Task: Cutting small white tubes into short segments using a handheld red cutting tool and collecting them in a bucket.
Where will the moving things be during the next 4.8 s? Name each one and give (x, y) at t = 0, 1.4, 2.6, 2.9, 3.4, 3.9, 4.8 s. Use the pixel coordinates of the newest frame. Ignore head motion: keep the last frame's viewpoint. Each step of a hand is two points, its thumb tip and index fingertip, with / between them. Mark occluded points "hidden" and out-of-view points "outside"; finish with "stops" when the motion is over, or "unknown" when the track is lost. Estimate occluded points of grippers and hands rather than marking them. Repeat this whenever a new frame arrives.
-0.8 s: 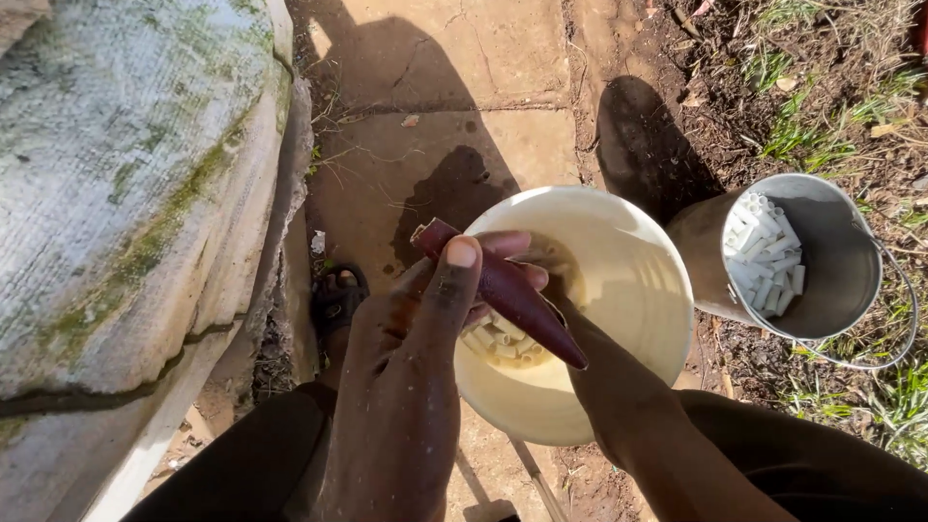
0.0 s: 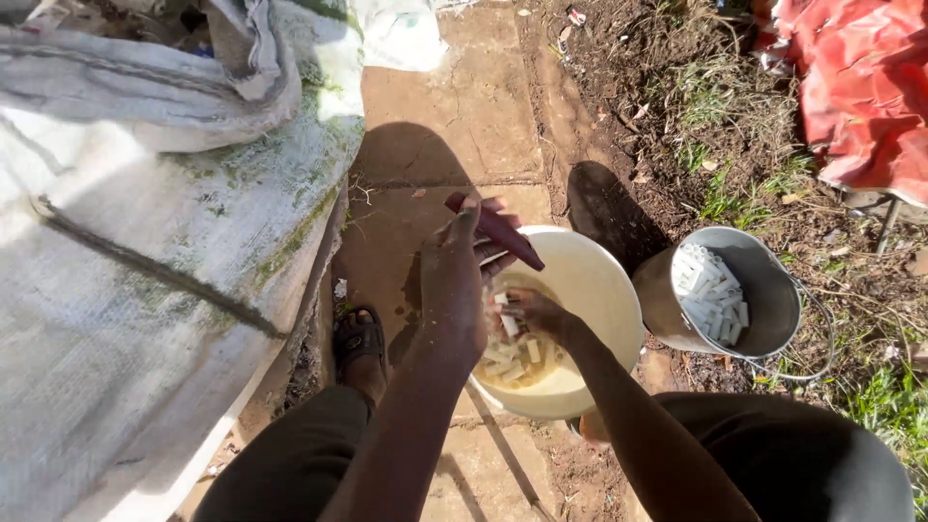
dark red cutting tool: (496, 229) (506, 235) (494, 227) (509, 280) (526, 277) (544, 235) (546, 247)
small white tube: hidden hidden (535, 297) (573, 246) (519, 256) (517, 249) (503, 233)
left hand: (471, 206)/(504, 207) (508, 217)/(519, 202) (499, 239)/(499, 224) (498, 255)/(509, 208) (516, 201)/(530, 202) (529, 191)/(540, 178) (484, 189)/(508, 202)
right hand: (497, 311)/(492, 302) (556, 271)/(540, 271) (517, 310)/(512, 288) (549, 282)/(548, 231) (574, 234)/(558, 214) (566, 230)/(556, 214) (539, 228)/(539, 222)

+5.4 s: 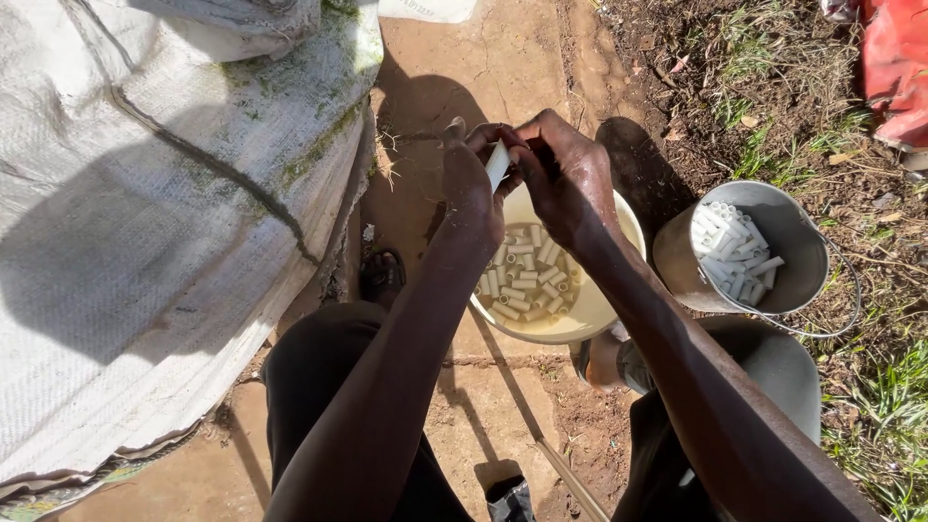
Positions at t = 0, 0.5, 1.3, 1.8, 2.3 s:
dark red cutting tool: (522, 157) (536, 141) (520, 153) (531, 169) (530, 175)
left hand: (460, 117)/(515, 134) (470, 118)/(525, 136) (458, 107)/(520, 132) (438, 107)/(514, 143) (431, 113)/(511, 143)
right hand: (501, 154)/(499, 150) (535, 137)/(537, 135) (518, 158)/(520, 156) (526, 141)/(522, 147) (513, 141)/(510, 145)

